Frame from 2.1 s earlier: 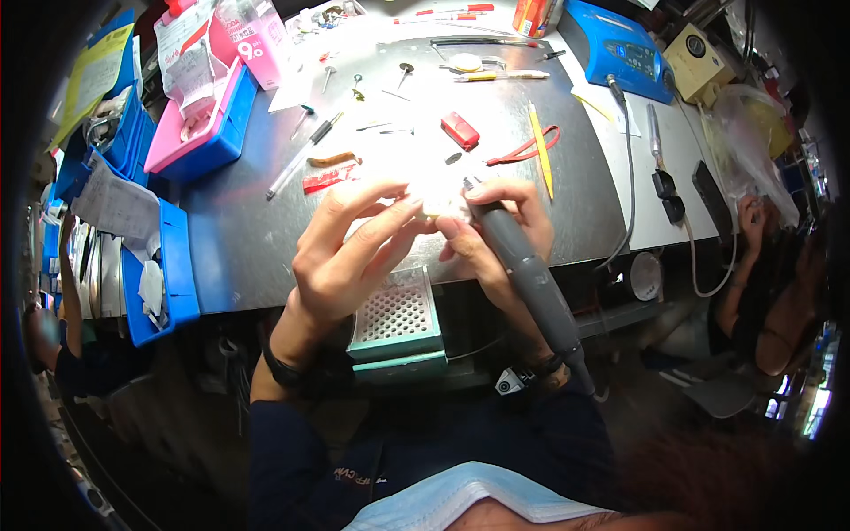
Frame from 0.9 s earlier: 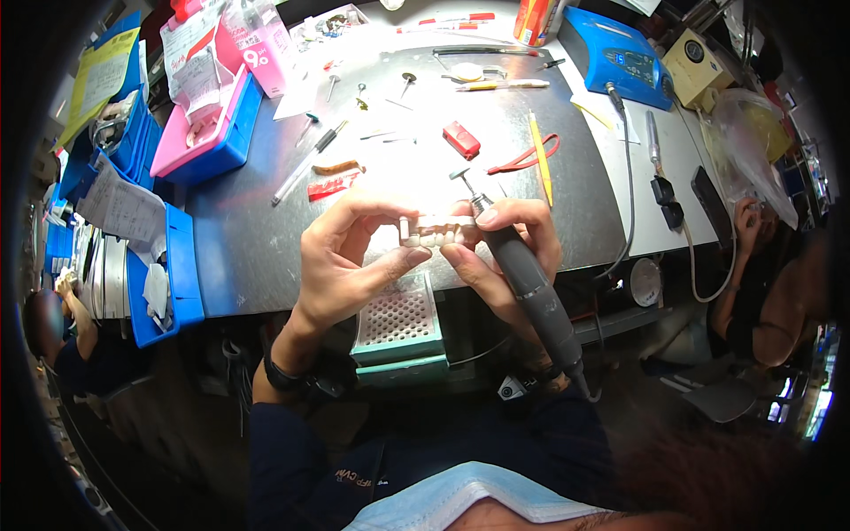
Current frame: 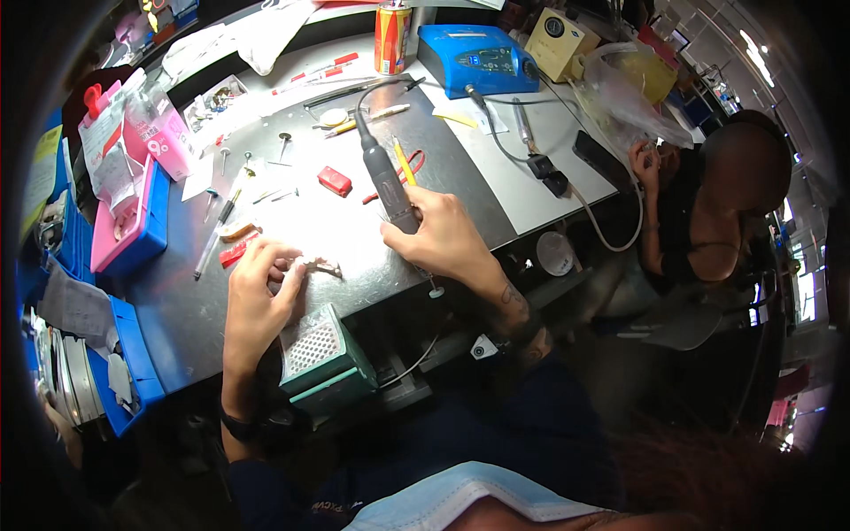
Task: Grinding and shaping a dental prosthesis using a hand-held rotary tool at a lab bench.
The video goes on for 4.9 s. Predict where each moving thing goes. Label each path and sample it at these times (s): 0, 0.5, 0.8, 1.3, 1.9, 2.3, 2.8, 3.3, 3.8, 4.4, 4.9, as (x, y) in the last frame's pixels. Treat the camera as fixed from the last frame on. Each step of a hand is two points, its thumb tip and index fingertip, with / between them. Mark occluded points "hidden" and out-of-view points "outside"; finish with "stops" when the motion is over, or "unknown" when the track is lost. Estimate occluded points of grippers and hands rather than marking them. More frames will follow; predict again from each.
silver air turbine handpiece: (523, 126) (523, 126) (523, 126) (523, 126) (519, 116) (548, 116) (611, 147) (332, 264) (293, 247) (382, 231) (367, 278)
left hand: (299, 268)/(296, 255) (296, 267)/(294, 250) (295, 269)/(292, 252) (298, 267)/(290, 251) (287, 269)/(279, 247) (290, 268)/(282, 247) (282, 261)/(271, 226) (259, 255)/(253, 222) (253, 245)/(250, 218) (274, 261)/(262, 220) (284, 273)/(288, 248)
right hand: (388, 225)/(406, 218) (379, 223)/(395, 199) (385, 219)/(398, 190) (461, 168)/(466, 154) (510, 132)/(516, 121) (543, 121)/(538, 118) (598, 156)/(600, 143) (332, 286)/(329, 236) (259, 277)/(265, 242) (350, 227)/(339, 220) (322, 294)/(327, 276)

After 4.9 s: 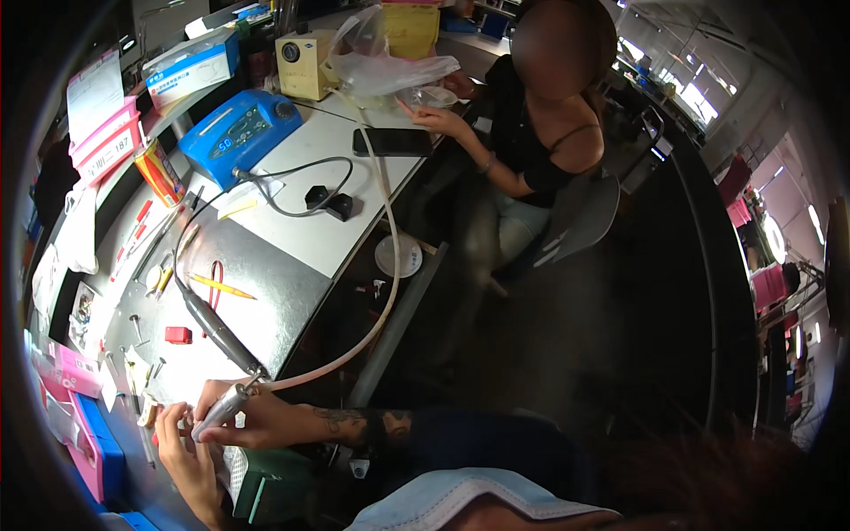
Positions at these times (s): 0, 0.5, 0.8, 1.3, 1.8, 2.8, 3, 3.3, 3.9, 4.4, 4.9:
silver air turbine handpiece: (226, 408) (244, 377) (229, 376) (204, 392) (203, 388) (204, 389) (205, 390) (205, 395) (200, 403) (205, 386) (205, 379)
plaster dental model: hidden (213, 406) (208, 406) hidden hidden hidden hidden hidden (200, 425) (201, 416) (211, 404)
right hand: (208, 437)/(206, 421) (230, 408)/(231, 395) (218, 399)/(220, 388) (196, 417)/(201, 410) (200, 416)/(202, 407) (198, 416)/(202, 410) (198, 415)/(203, 411) (199, 417)/(205, 410) (202, 421)/(202, 416) (213, 381)/(207, 369) (214, 392)/(203, 366)

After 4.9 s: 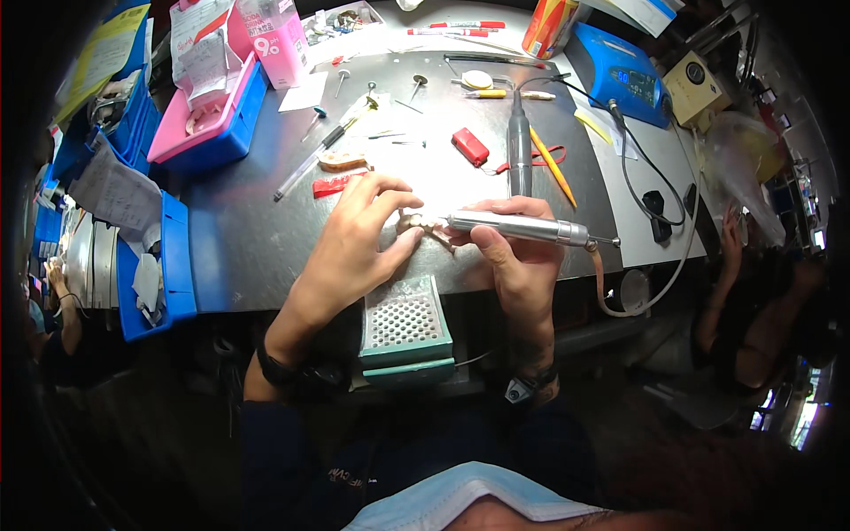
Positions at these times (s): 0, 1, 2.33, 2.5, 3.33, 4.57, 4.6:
silver air turbine handpiece: (518, 228) (522, 243) (507, 273) stops
small white dental crown: (410, 220) (421, 242) (416, 247) (417, 247) hidden (415, 247) (415, 247)
left hand: (414, 234)/(414, 208) (413, 249)/(415, 223) (412, 265)/(408, 249) (411, 267)/(409, 249) unknown
right hand: (478, 234)/(497, 205) (468, 245)/(490, 217) (444, 274)/(469, 256) stops

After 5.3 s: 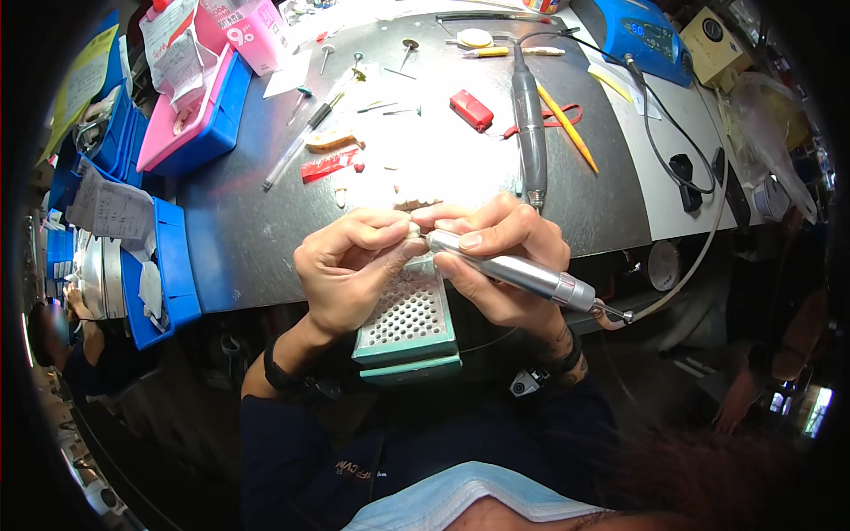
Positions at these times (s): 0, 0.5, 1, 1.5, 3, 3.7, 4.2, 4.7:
right hand: (437, 262)/(469, 247) (442, 262)/(468, 245) (435, 261)/(469, 246) (439, 264)/(470, 250) (447, 260)/(477, 241) (441, 262)/(471, 241) (445, 260)/(475, 241) (454, 265)/(484, 245)

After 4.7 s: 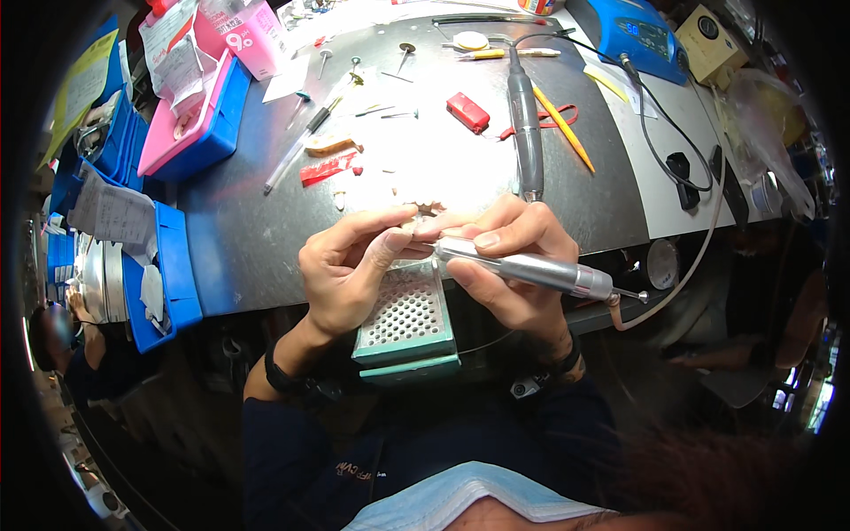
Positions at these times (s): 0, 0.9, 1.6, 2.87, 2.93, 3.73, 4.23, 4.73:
silver air turbine handpiece: (526, 268) (522, 256) (519, 252) (519, 252) (519, 252) (520, 259) stops
left hand: (405, 240)/(409, 216) (404, 247)/(407, 220) (406, 251)/(409, 229) (404, 252)/(404, 234) stops
right hand: (453, 266)/(482, 246) (450, 260)/(475, 237) (448, 259)/(469, 230) (451, 258)/(474, 234) (452, 258)/(476, 235) (449, 261)/(473, 238) stops

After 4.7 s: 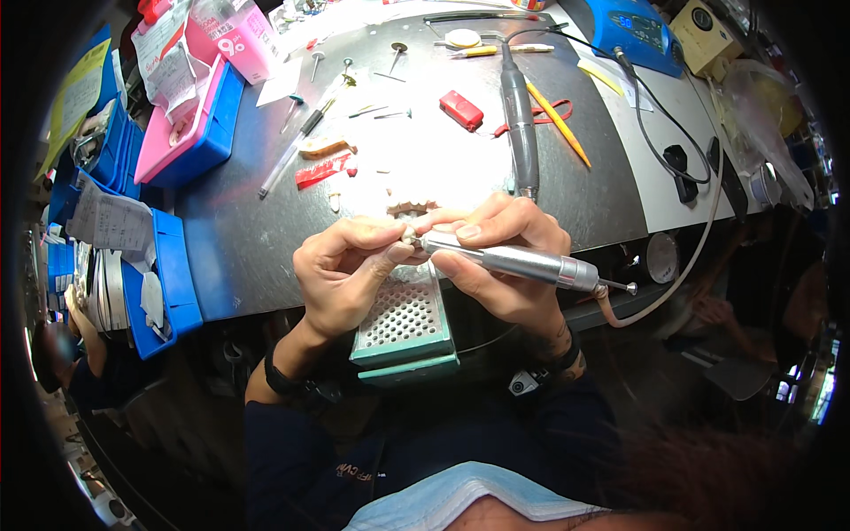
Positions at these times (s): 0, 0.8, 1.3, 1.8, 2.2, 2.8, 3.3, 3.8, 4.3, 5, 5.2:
right hand: (441, 264)/(465, 239) (456, 258)/(483, 235) (446, 260)/(470, 235) (443, 263)/(466, 234) (445, 264)/(468, 235) (447, 262)/(470, 238) (447, 264)/(468, 242) (447, 264)/(471, 245) (445, 264)/(474, 244) (441, 264)/(468, 246) (435, 264)/(463, 243)

